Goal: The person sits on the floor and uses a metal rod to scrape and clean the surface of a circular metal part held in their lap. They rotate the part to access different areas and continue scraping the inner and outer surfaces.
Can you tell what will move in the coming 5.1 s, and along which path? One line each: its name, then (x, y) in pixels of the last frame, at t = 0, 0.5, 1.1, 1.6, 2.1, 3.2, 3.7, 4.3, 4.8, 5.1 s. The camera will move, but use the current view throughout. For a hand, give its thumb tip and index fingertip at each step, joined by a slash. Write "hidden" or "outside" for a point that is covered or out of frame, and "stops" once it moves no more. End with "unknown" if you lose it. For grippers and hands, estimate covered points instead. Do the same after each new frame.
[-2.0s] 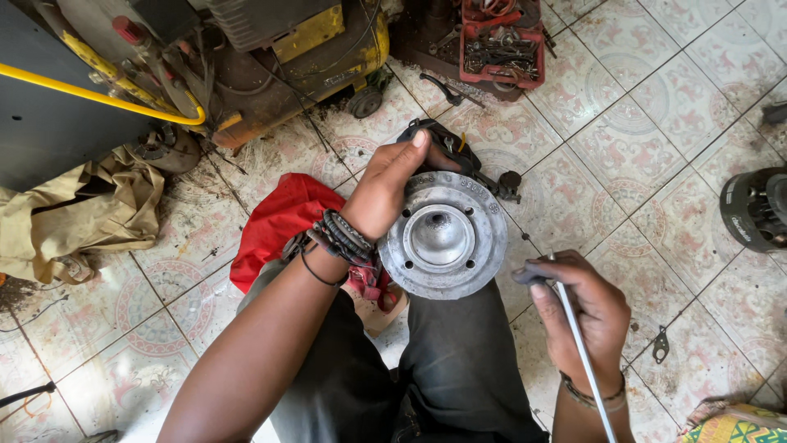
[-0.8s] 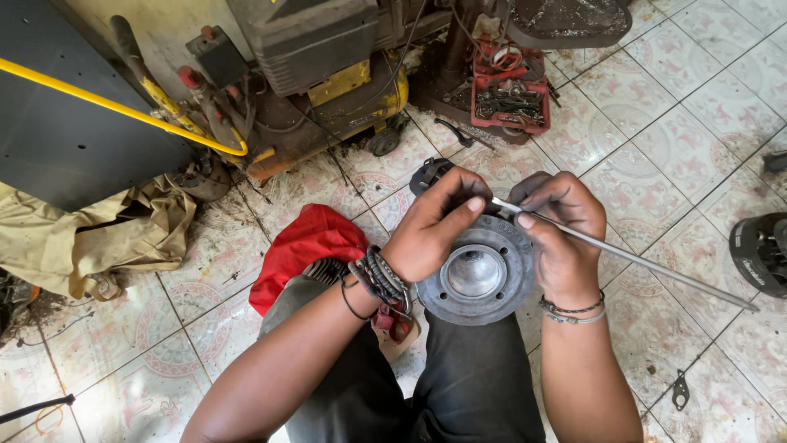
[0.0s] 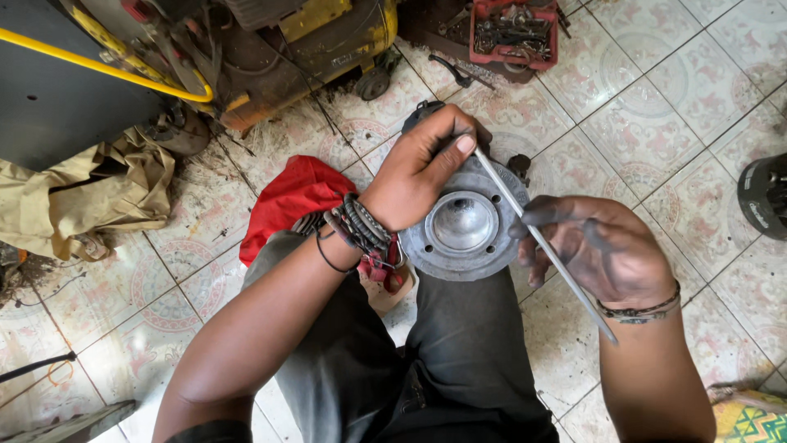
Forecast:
round aluminium cylinder head: (462, 223) (457, 210) (472, 224) (468, 226) (460, 223) (452, 230) (454, 236) (440, 227) (428, 235) (424, 237)
long thin metal rod: (544, 244) (544, 282) (536, 325) (527, 308) (525, 305) (528, 306) (516, 291) (518, 296) (504, 291) (501, 291)
left hand: (471, 137)/(474, 148) (464, 156)/(469, 146) (466, 168)/(489, 149) (453, 152)/(487, 154) (452, 149)/(472, 155) (462, 159)/(482, 165) (477, 170)/(494, 179) (492, 171)/(491, 184) (482, 181)/(466, 198) (478, 184)/(475, 200)
right hand: (585, 230)/(529, 217) (535, 293)/(540, 251) (530, 333)/(525, 292) (519, 316)/(515, 272) (520, 317)/(508, 272) (528, 319)/(509, 276) (515, 304)/(499, 262) (519, 315)/(499, 271) (509, 312)/(485, 270) (508, 313)/(483, 271)

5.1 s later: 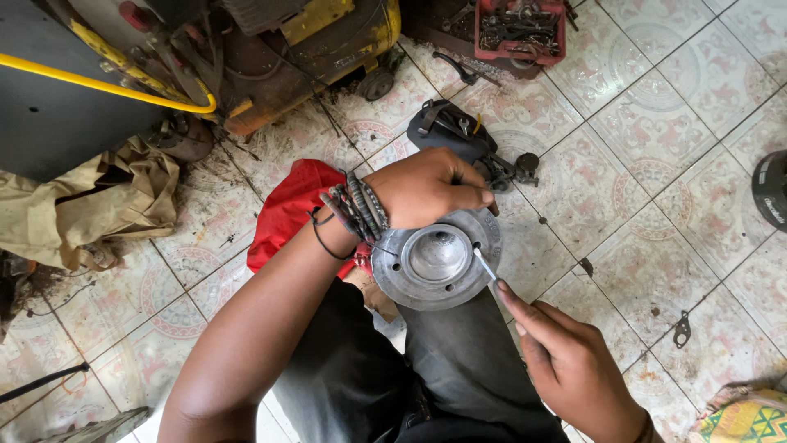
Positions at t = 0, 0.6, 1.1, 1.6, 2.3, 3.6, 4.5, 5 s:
long thin metal rod: (518, 308) (532, 272) (538, 267) (541, 271) (540, 253) (534, 236) (527, 255) (525, 275)
left hand: (492, 199)/(489, 214) (496, 191)/(455, 208) (487, 179)/(488, 211) (503, 190)/(446, 202) (499, 190)/(442, 201) (522, 198)/(452, 214) (479, 177)/(421, 194) (467, 176)/(470, 206)
right hand: (525, 330)/(498, 287) (542, 292)/(496, 256) (548, 282)/(501, 252) (560, 285)/(504, 254) (557, 268)/(498, 245) (549, 254)/(485, 243) (536, 266)/(482, 240) (529, 283)/(489, 260)

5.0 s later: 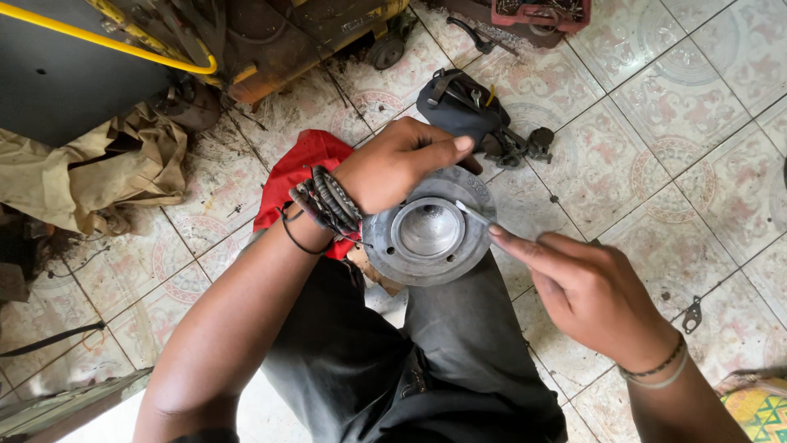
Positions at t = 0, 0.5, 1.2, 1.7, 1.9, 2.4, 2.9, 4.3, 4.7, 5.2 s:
round aluminium cylinder head: (429, 226) (429, 227) (437, 227) (436, 226) (442, 226) (445, 226) (447, 222) (438, 228) stops
long thin metal rod: (529, 251) (522, 286) (521, 280) (510, 298) (515, 277) (517, 301) (525, 289) (531, 261) (537, 245) (542, 231)
left hand: (471, 144)/(474, 177) (467, 142)/(469, 174) (464, 133)/(475, 168) (446, 123)/(470, 161) (448, 124)/(470, 159) (436, 120)/(463, 157) (420, 119)/(459, 149) (452, 121)/(475, 166) (483, 131)/(498, 175) (503, 137)/(440, 164)
right hand: (533, 260)/(492, 234) (526, 296)/(496, 261) (516, 286)/(495, 251) (509, 309)/(492, 269) (513, 285)/(493, 245) (516, 315)/(498, 272) (526, 305)/(503, 259) (533, 270)/(497, 234) (552, 254)/(502, 231) (547, 238)/(527, 212)

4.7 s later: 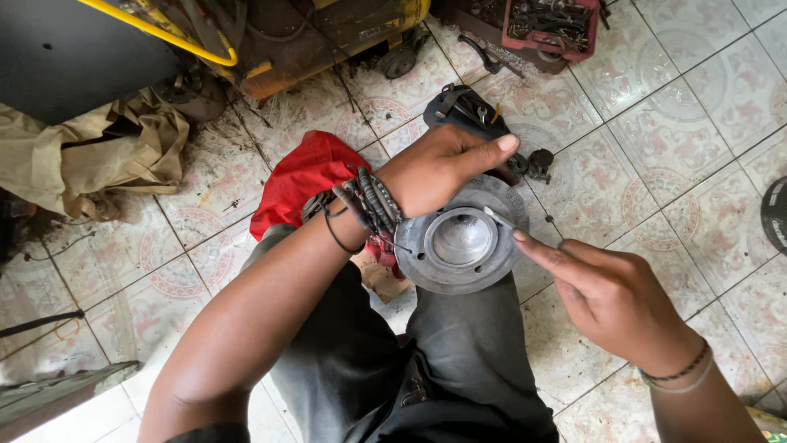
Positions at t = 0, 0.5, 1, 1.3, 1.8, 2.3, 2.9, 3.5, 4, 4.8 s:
round aluminium cylinder head: (460, 236) (459, 236) (463, 232) (492, 220) (467, 216) (475, 221) (481, 212) (505, 226) (488, 224) (474, 222)
long thin metal rod: (550, 256) (555, 242) (536, 228) (564, 222) (594, 220) (629, 151) (637, 217) (607, 294) (620, 274) (628, 228)
left hand: (516, 140)/(519, 185) (533, 148)/(465, 169) (468, 108)/(476, 105) (431, 170)/(459, 145) (425, 168)/(439, 149) (428, 174)/(442, 155) (450, 154)/(465, 159) (466, 171)/(494, 157) (454, 164)/(480, 156) (502, 143)/(458, 176)
right hand: (563, 266)/(517, 240) (559, 249)/(544, 223) (503, 222)/(523, 184) (535, 210)/(563, 170) (593, 213)/(578, 195) (653, 139)/(650, 106) (643, 204)/(645, 185) (597, 293)/(580, 260) (609, 276)/(571, 245) (616, 229)/(559, 211)

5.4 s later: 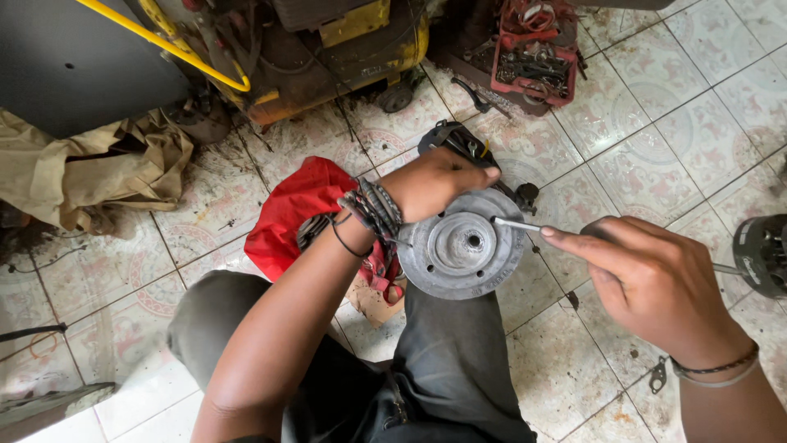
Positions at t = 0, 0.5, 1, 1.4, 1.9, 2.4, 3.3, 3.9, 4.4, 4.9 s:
round aluminium cylinder head: (462, 241) (458, 240) (461, 248) (465, 245) (466, 251) (472, 256) (461, 259) (454, 258) stops
long thin metal rod: (617, 246) (598, 275) (596, 259) (625, 196) (568, 179) (606, 143) (598, 153) (552, 144) (566, 152) (612, 170)
left hand: (498, 172)/(452, 198) (455, 173)/(488, 181) (463, 179)/(489, 194) (459, 178)/(476, 193) (469, 181)/(487, 194) (485, 187)/(488, 205) (488, 192)/(473, 199) (476, 196)/(469, 207) (469, 191)/(480, 204) (467, 189)/(483, 205)
right hand: (604, 248)/(548, 231) (584, 274)/(542, 253) (581, 258)/(534, 242) (586, 216)/(544, 209) (504, 213)/(501, 214) (534, 188)/(551, 201) (522, 201)/(541, 216) (479, 194)/(502, 213) (498, 197)/(510, 210) (529, 201)/(540, 219)

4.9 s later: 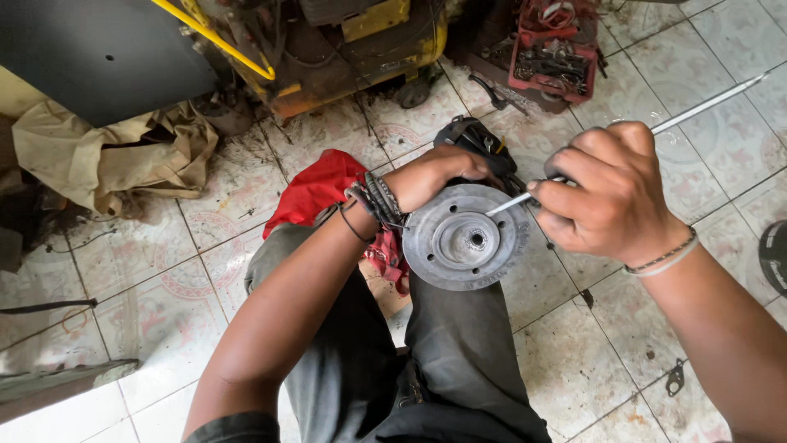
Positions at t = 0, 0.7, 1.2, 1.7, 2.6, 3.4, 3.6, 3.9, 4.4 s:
long thin metal rod: (625, 145) (630, 197) (625, 195) (619, 235) (603, 241) (619, 292) (620, 293) (558, 287) (550, 258)
left hand: (482, 170)/(497, 186) (473, 159)/(492, 176) (467, 157)/(489, 171) (463, 158)/(487, 170) (456, 152)/(480, 175) (463, 154)/(484, 173) stops
right hand: (542, 178)/(552, 195) (554, 204)/(572, 230) (566, 208)/(555, 212) (607, 228)/(599, 214) (602, 252)/(621, 234) (623, 306)/(641, 296) (618, 306)/(638, 291) (553, 300)/(569, 292) (540, 268)/(553, 256)

